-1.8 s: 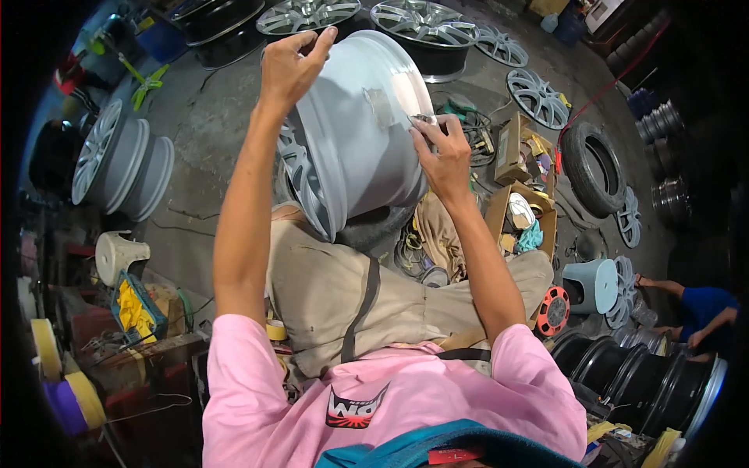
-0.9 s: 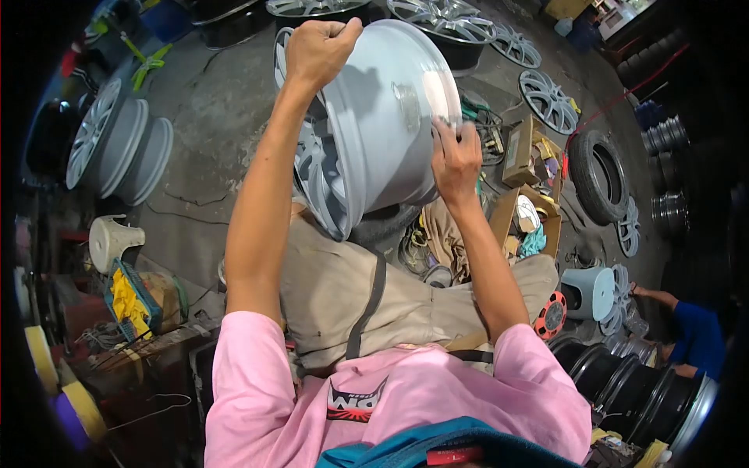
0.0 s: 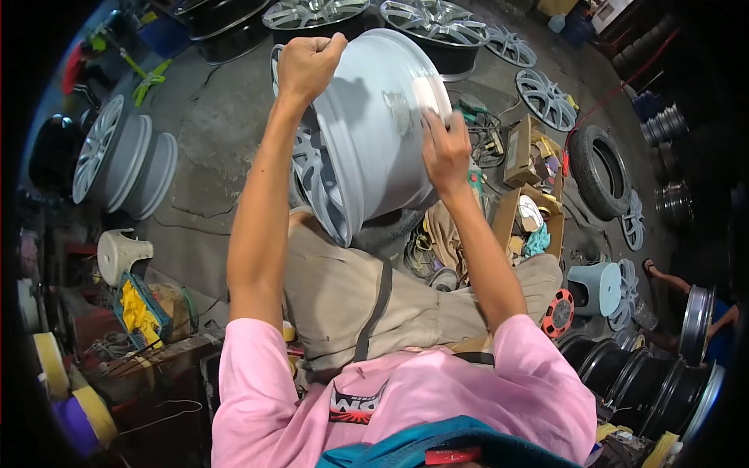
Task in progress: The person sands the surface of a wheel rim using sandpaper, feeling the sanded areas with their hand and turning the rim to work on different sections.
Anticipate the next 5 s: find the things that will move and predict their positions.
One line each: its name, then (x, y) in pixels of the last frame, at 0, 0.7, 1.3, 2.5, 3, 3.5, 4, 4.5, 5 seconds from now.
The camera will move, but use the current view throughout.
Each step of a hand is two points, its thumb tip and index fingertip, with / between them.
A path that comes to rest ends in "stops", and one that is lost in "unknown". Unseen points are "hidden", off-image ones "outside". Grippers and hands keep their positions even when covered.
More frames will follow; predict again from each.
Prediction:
small piece of sandpaper: (429, 113) (437, 127) (435, 106) (425, 98) (426, 78) (424, 80) (429, 77) (464, 135) (451, 112)
right hand: (430, 127)/(427, 111) (435, 140)/(432, 122) (438, 116)/(438, 110) (426, 110)/(424, 100) (418, 86)/(423, 86) (417, 90)/(419, 84) (424, 81)/(428, 83) (457, 134)/(466, 129) (445, 119)/(449, 107)

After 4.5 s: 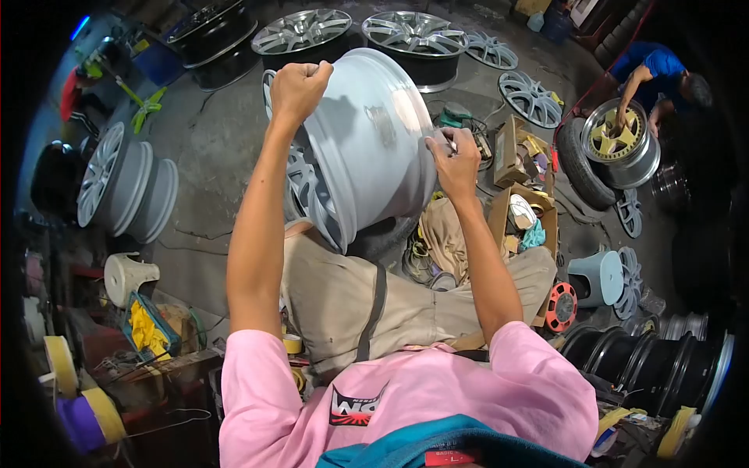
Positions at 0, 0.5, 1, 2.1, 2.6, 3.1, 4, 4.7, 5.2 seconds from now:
small piece of sandpaper: (440, 138) (426, 118) (396, 83) (410, 101) (398, 77) (397, 80) (420, 132) (453, 182) (467, 179)
left hand: (328, 64)/(313, 92) (328, 65)/(317, 89) (327, 62)/(317, 90) (329, 63)/(321, 89) (326, 61)/(317, 88) (322, 63)/(313, 90) (326, 64)/(313, 92) (338, 75)/(318, 89) (431, 191)/(419, 154)
right hand: (433, 138)/(442, 132) (421, 125)/(423, 114) (399, 94)/(393, 83) (410, 105)/(410, 101) (401, 88)/(399, 79) (397, 86)/(396, 78) (421, 144)/(418, 132) (455, 187)/(453, 180) (463, 180)/(463, 178)

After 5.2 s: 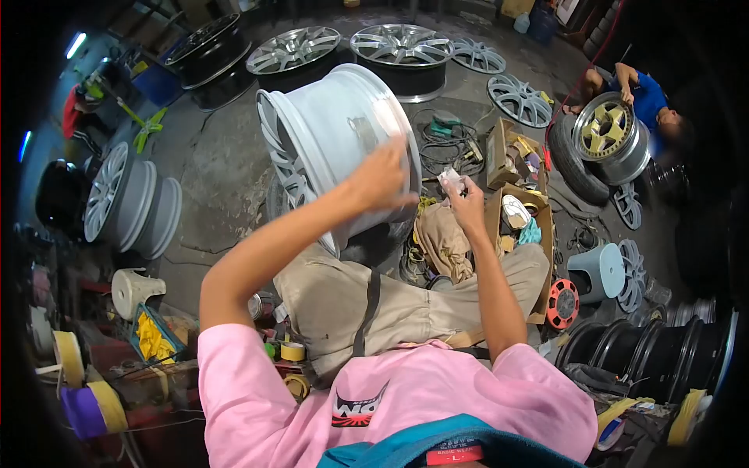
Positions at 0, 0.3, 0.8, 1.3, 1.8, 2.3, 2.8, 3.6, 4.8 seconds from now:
small piece of sandpaper: (451, 180) (424, 132) (409, 111) (399, 91) (408, 109) (418, 124) (400, 107) (411, 127) (460, 195)
left hand: (413, 193)/(400, 160) (355, 92)/(342, 100) (305, 77)/(292, 106) (309, 79)/(300, 106) (309, 83)/(297, 108) (308, 81)/(298, 108) (306, 82)/(294, 110) (312, 82)/(301, 108) (333, 96)/(319, 96)
right hand: (446, 181)/(447, 180) (414, 134)/(427, 141) (392, 104)/(407, 107) (393, 94)/(407, 96) (397, 111)/(410, 114) (405, 128)/(423, 133) (399, 96)/(387, 103) (397, 130)/(413, 126) (449, 190)/(455, 203)

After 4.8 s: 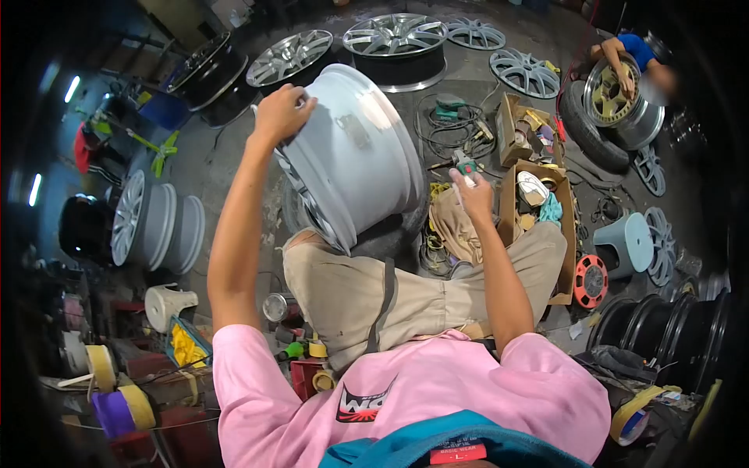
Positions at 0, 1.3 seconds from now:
small piece of sandpaper: (465, 178) (440, 185)
left hand: (316, 100)/(305, 102) (396, 144)/(383, 132)
right hand: (452, 173)/(462, 186) (436, 188)/(440, 184)

